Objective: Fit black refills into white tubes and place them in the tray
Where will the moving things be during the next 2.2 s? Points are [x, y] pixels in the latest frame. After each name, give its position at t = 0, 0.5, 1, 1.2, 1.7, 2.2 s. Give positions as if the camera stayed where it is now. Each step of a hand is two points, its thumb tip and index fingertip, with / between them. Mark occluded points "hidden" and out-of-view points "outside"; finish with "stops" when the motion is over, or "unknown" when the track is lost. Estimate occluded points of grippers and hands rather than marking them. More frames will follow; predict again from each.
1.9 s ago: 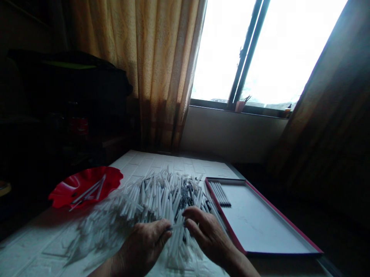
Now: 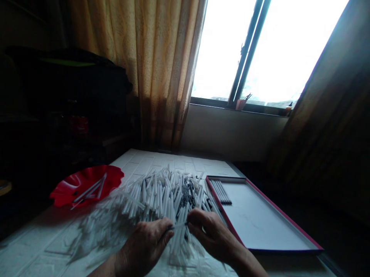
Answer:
white pen tube with black refill: [179, 225] [178, 231] [176, 242] [186, 228] [183, 237] [181, 237]
left hand: [171, 231]/[171, 237] [173, 237]/[174, 238] [165, 243]/[165, 245] [122, 225]/[121, 228] [111, 228]/[114, 226] [161, 234]/[165, 233]
right hand: [190, 226]/[194, 233] [185, 237]/[178, 231] [186, 250]/[179, 253] [189, 238]/[181, 236] [186, 245]/[180, 241] [188, 243]/[181, 243]

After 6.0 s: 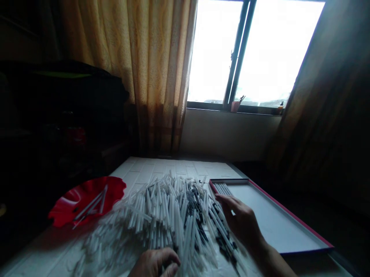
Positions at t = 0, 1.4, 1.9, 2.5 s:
right hand: [222, 202]/[214, 197] [206, 221]/[202, 218] [202, 219]/[203, 223] [205, 218]/[202, 221]

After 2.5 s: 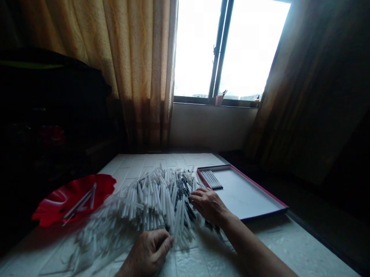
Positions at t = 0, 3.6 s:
left hand: [172, 237]/[165, 255] [209, 235]/[207, 226]
right hand: [193, 201]/[191, 204] [208, 186]/[205, 182]

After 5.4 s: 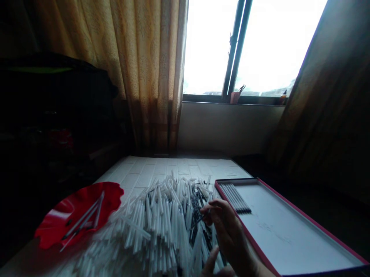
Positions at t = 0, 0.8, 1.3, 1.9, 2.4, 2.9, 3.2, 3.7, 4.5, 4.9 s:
black refill: [200, 216] [205, 213] [217, 214] [216, 217] [212, 224] [212, 225] [213, 225] [216, 220] stops
small bunch of white tubes: hidden hidden hidden [165, 263] [163, 259] outside outside [164, 272] [170, 226] [167, 196]
right hand: [214, 211]/[210, 205] [220, 199]/[217, 197] [232, 198]/[230, 196] [227, 202]/[225, 200] [224, 205]/[221, 203] [223, 208]/[219, 205] [224, 208]/[221, 204] [225, 206]/[222, 202] [222, 208]/[220, 203] [222, 209]/[219, 203]

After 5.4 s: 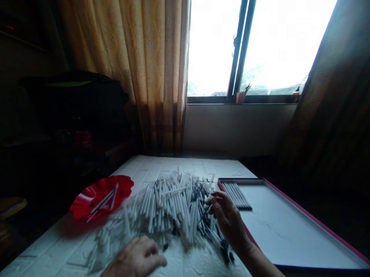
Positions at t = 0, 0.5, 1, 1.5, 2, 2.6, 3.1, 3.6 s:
black refill: [209, 206] [209, 208] [209, 208] [209, 205] [205, 204] [204, 205] [185, 222] [183, 229]
white pen tube: [173, 192] [173, 192] [173, 192] [178, 187] [173, 213] [175, 215] [180, 221] [175, 228]
left hand: [154, 271]/[163, 265] [172, 267]/[174, 266] [162, 191]/[164, 185] [170, 190]/[170, 188] [161, 215]/[166, 214] [164, 219]/[171, 217] [168, 227]/[173, 228] [166, 236]/[172, 240]
right hand: [214, 200]/[212, 196] [213, 202]/[211, 197] [213, 202]/[211, 198] [217, 198]/[215, 193] [229, 194]/[228, 190] [225, 197]/[224, 193] [199, 219]/[189, 210] [197, 224]/[189, 217]

